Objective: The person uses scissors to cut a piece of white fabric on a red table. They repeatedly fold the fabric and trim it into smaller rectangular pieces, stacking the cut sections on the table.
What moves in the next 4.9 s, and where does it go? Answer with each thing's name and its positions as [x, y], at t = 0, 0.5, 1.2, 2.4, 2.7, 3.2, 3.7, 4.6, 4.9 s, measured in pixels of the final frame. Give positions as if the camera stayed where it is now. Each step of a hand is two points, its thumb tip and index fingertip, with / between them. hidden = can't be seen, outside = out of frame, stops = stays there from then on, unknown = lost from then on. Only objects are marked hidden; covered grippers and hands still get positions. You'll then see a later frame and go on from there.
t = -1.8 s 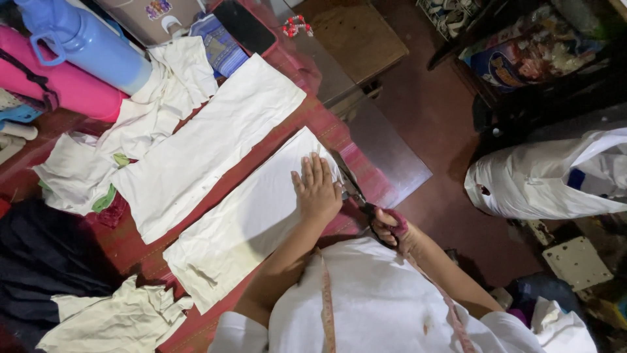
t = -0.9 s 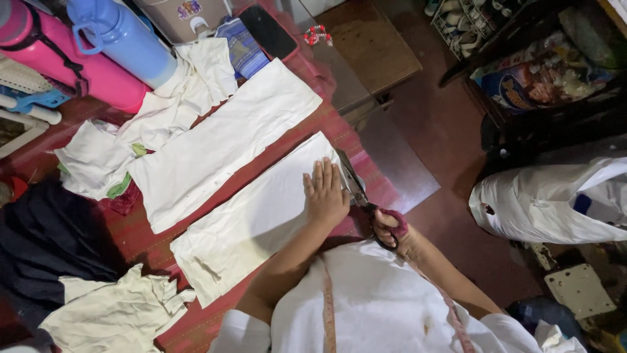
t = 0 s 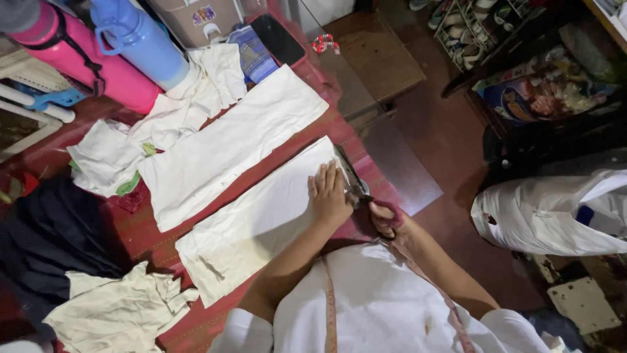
large scissors with pink and black handles: [364, 197] [391, 206] [388, 206] [367, 204] [370, 201] [365, 198] [366, 196] [391, 164] [374, 150]
small white fabric offcut: hidden [318, 161] [230, 213] hidden hidden hidden hidden hidden hidden
left hand: [350, 197]/[339, 170] [345, 176]/[339, 169] [236, 212]/[232, 214] [296, 211]/[279, 191] [334, 188]/[327, 163] [336, 181]/[333, 157] [334, 180]/[332, 157] [315, 205]/[304, 180] [284, 215]/[268, 192]
right hand: [369, 197]/[382, 219] [403, 215]/[409, 233] [402, 217]/[398, 217] [369, 239]/[375, 233] [375, 228]/[381, 226] [363, 223]/[378, 221] [369, 216]/[378, 217] [400, 184]/[407, 179] [386, 171]/[392, 164]

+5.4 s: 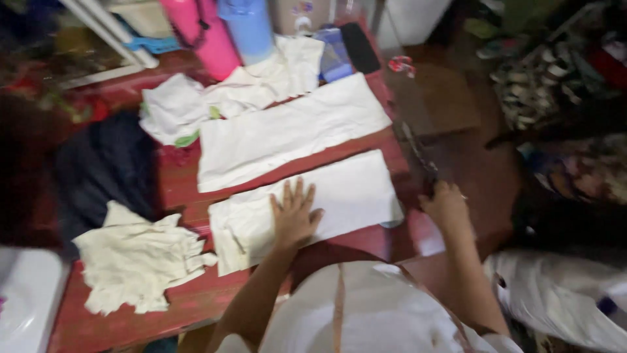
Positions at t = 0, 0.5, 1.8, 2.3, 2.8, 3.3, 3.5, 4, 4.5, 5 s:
layered white fabric strip: [306, 209] [306, 204] [310, 200] [294, 209] [306, 199] [326, 196] stops
left hand: [323, 212]/[314, 186] [324, 209]/[315, 182] [351, 198]/[348, 182] [328, 182]/[323, 181] [356, 164]/[356, 169] [347, 171]/[352, 178] [335, 175]/[330, 176] [337, 184]/[320, 168] [334, 204]/[325, 178] [334, 196]/[328, 172]
right hand: [421, 198]/[437, 192] [347, 186]/[358, 159] [379, 182]/[387, 173] [325, 246]/[329, 238] [316, 229]/[319, 224] [337, 220]/[340, 210] [334, 220]/[340, 207] [339, 227]/[349, 198] [340, 230]/[356, 206] [343, 229]/[357, 204]

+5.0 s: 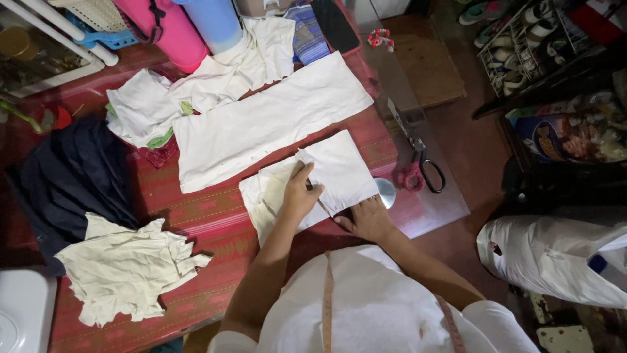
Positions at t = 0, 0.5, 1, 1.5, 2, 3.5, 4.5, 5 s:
left hand: [320, 185]/[311, 161] [316, 188]/[311, 166] [319, 191]/[314, 168] [321, 194]/[312, 167] [317, 188]/[312, 164] [320, 190]/[310, 163] [358, 179]/[336, 134] [340, 188]/[313, 151]
right hand: [330, 218]/[343, 191] [336, 224]/[344, 195] [344, 201]/[344, 186] [323, 191]/[334, 156] [323, 191]/[331, 159] [319, 209]/[320, 174] [316, 215]/[325, 210] [324, 195]/[333, 185]

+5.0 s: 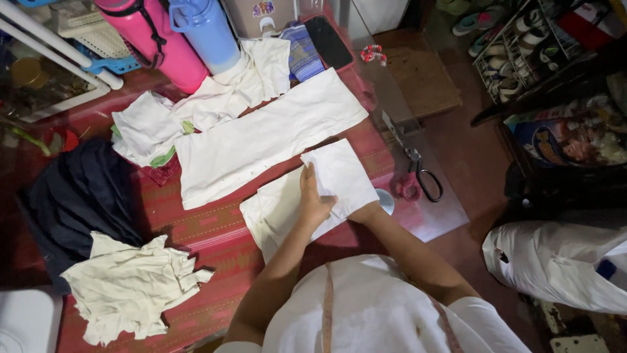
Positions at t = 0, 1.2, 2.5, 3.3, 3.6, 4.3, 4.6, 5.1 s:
left hand: [337, 200]/[310, 164] [331, 200]/[316, 173] [320, 192]/[317, 176] [319, 191]/[312, 177] [318, 190]/[311, 177] [324, 198]/[310, 177] [321, 199]/[310, 177] [318, 198]/[308, 175]
right hand: [322, 207]/[332, 197] [349, 232]/[354, 205] [347, 241]/[345, 224] [344, 246]/[341, 227] [343, 248]/[341, 229] [332, 203]/[328, 181] [320, 196]/[317, 173] [320, 204]/[318, 177]

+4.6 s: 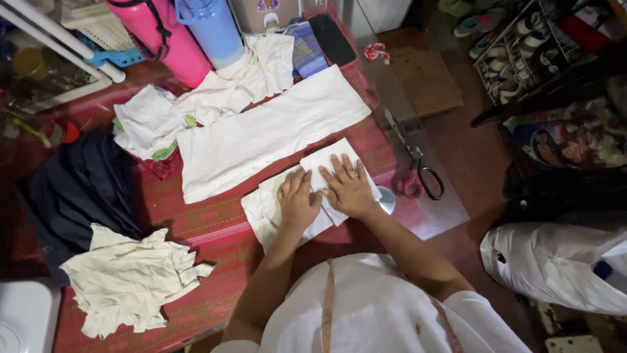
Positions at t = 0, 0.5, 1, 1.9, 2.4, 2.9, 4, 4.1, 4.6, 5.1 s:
right hand: [321, 190]/[318, 167] [320, 198]/[319, 171] [325, 213]/[323, 184] [325, 213]/[325, 183] [326, 215]/[329, 182] [326, 215]/[331, 184] [324, 216]/[326, 187] [324, 215]/[325, 187] [327, 211]/[326, 184] [342, 234]/[336, 227]

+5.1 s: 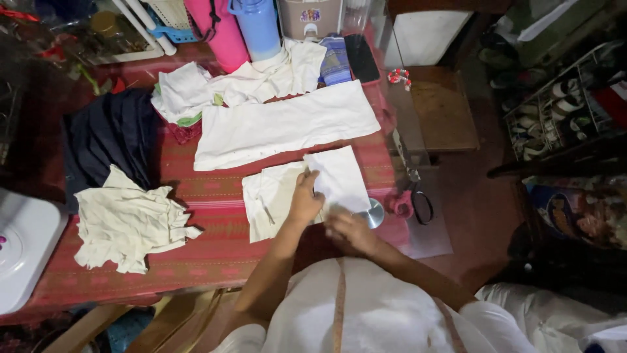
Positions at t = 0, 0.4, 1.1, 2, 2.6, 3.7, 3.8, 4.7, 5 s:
left hand: [319, 195]/[318, 172] [336, 194]/[326, 163] [322, 201]/[316, 171] [315, 203]/[314, 177] [318, 200]/[316, 175] [318, 203]/[315, 175] [318, 203]/[316, 176] [328, 207]/[325, 191] [328, 201]/[323, 192]
right hand: [326, 233]/[322, 225] [305, 235]/[300, 223] [320, 204]/[323, 185] [332, 227]/[341, 214] [336, 230]/[342, 206] [325, 193]/[333, 167] [323, 193]/[331, 166] [403, 208]/[415, 200] [411, 209]/[420, 201]

